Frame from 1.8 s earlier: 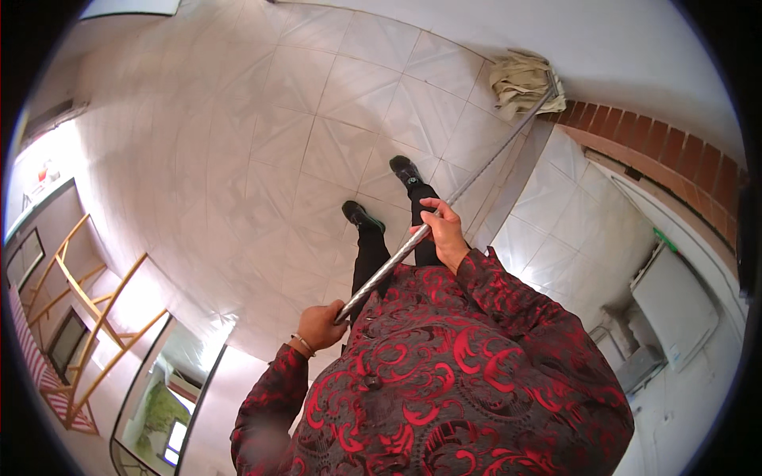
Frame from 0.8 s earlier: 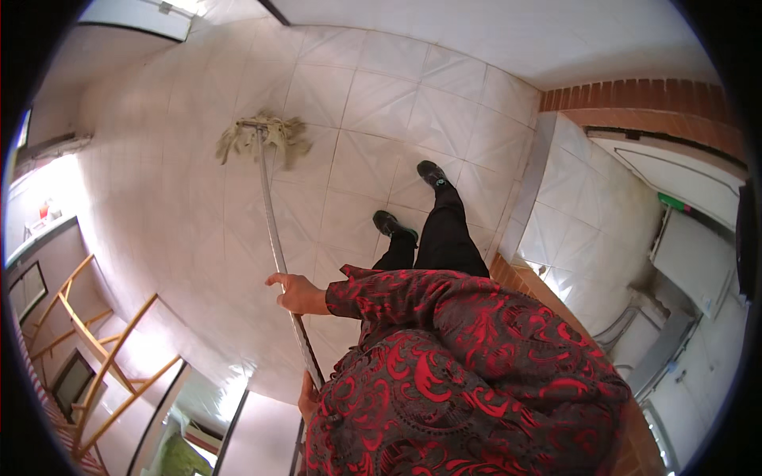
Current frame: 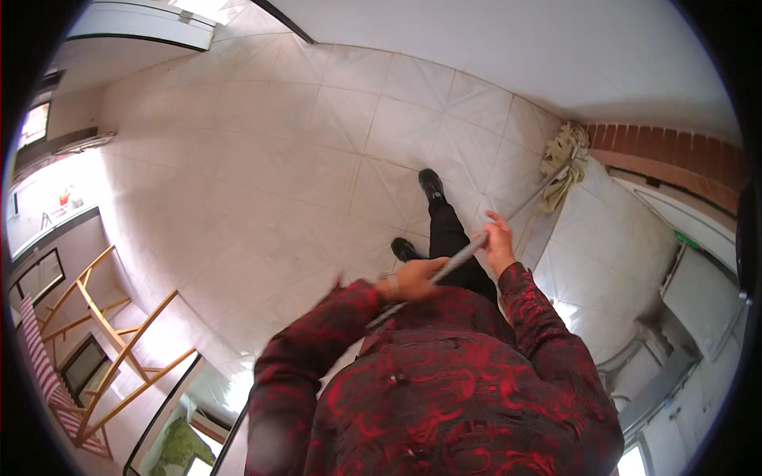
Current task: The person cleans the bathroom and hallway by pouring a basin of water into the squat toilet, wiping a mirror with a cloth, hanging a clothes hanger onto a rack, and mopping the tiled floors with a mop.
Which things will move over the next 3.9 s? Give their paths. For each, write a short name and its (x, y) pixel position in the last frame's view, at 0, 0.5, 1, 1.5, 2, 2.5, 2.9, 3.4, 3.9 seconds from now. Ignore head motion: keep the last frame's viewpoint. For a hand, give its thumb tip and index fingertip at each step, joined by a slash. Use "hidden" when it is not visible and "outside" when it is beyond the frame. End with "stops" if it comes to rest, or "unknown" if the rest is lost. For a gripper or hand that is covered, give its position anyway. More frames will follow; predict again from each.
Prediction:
rag mop with metal handle and red grip: (510, 217) (491, 171) (312, 162) (206, 181) (285, 175) (304, 133) (271, 156) (312, 314) (390, 373)
left hand: (439, 290)/(452, 266) (444, 239)/(456, 217) (277, 270)/(283, 242) (235, 287)/(225, 265) (298, 291)/(287, 265) (333, 207)/(327, 198) (348, 201)/(327, 200) (356, 298)/(343, 301) (373, 332)/(374, 328)
right hand: (483, 227)/(483, 212) (479, 179)/(481, 182) (311, 195)/(313, 195) (209, 207)/(216, 205) (290, 203)/(295, 204) (343, 159)/(346, 158) (302, 167)/(306, 166) (336, 290)/(331, 291) (339, 349)/(331, 350)

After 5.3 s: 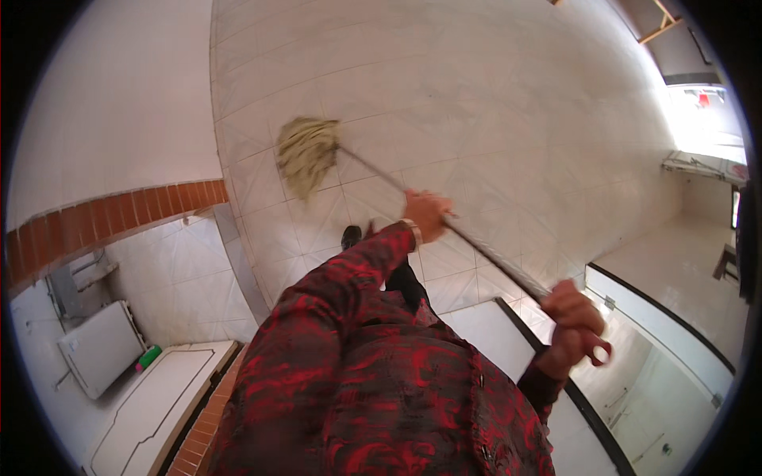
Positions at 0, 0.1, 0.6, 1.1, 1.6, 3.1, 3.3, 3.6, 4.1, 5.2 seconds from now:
rag mop with metal handle and red grip: (396, 186) (458, 180) (563, 194) (317, 228) (239, 222) outside outside (192, 25) (183, 29) outside
left hand: (451, 225)/(447, 219) (500, 225)/(493, 220) (606, 296)/(603, 287) (396, 233)/(387, 229) (282, 240)/(278, 243) outside outside (259, 15)/(253, 21) (217, 74)/(213, 78) outside
right hand: (565, 337)/(564, 325) (601, 361)/(596, 346) unknown

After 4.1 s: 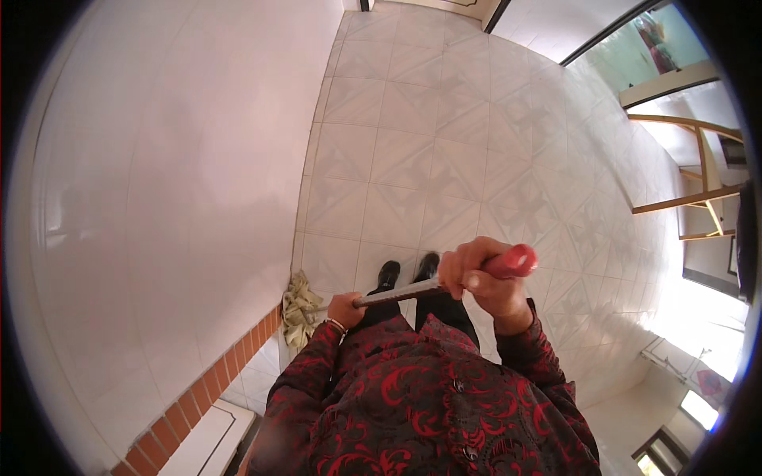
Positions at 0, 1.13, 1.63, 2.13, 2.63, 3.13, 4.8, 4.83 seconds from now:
rag mop with metal handle and red grip: (369, 300) (583, 230) (527, 202) (456, 171) (445, 49) (474, 8) (472, 3) outside
left hand: (366, 305)/(358, 305) (601, 279)/(600, 275) (523, 251)/(512, 243) (415, 201)/(407, 202) (416, 107)/(411, 108) (450, 47)/(442, 46) stops

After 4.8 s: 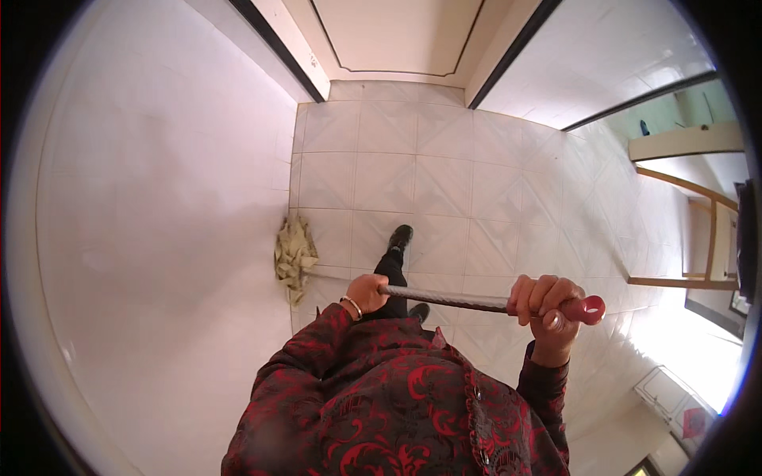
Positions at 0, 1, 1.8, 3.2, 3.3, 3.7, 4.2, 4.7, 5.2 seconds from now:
rag mop with metal handle and red grip: (391, 290) (356, 114) (379, 127) (557, 211) (532, 201) (343, 122) (221, 150) (226, 134) (204, 132)
left hand: (394, 290)/(384, 291) (394, 159)/(391, 158) (382, 146)/(374, 142) (572, 288)/(569, 280) (554, 269)/(549, 261) (362, 109)/(353, 118) (197, 137)/(204, 148) (192, 132)/(199, 142) (180, 134)/(186, 143)
right hand: (557, 322)/(555, 317) (563, 171)/(548, 181) (520, 197)/(508, 198) (672, 433)/(661, 438) (678, 407)/(671, 411) (629, 162)/(621, 146) (473, 74)/(468, 69) (386, 17)/(386, 17) outside

